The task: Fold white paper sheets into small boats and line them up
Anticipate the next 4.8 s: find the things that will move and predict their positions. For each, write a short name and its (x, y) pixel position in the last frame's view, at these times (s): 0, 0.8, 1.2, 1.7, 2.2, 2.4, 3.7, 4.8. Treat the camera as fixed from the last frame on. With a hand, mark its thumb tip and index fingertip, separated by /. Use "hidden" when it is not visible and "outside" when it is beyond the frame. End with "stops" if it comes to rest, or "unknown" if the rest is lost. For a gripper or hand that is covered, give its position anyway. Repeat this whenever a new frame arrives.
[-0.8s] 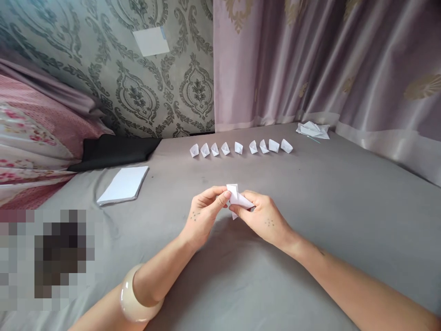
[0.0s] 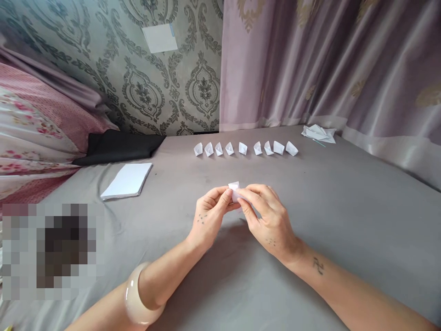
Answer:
folded white paper: (234, 191) (234, 192) (236, 197) (240, 196) (241, 197) (241, 198) (240, 213) (235, 217)
left hand: (231, 191)/(238, 190) (233, 192)/(241, 190) (236, 194)/(242, 191) (240, 196)/(244, 194) (241, 197)/(245, 195) (242, 198)/(244, 190) (235, 192)/(236, 197) (231, 194)/(232, 197)
right hand: (245, 201)/(236, 192) (238, 198)/(232, 190) (239, 194)/(234, 194) (243, 190)/(240, 192) (244, 191)/(239, 194) (244, 190)/(238, 194) (238, 196)/(239, 198) (242, 206)/(230, 199)

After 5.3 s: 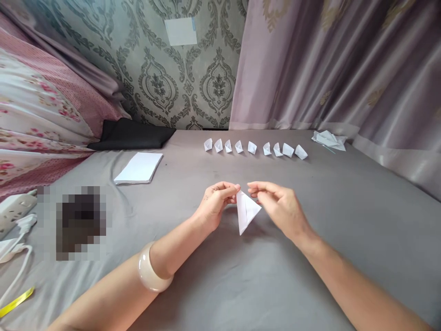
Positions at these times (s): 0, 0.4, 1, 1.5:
folded white paper: (246, 211) (247, 214) (246, 195) (244, 180)
left hand: (241, 187)/(237, 193) (248, 188)/(243, 196) (248, 172)/(242, 180) (244, 162)/(240, 169)
right hand: (255, 192)/(244, 188) (246, 194)/(239, 198) (243, 177)/(243, 185) (244, 163)/(240, 174)

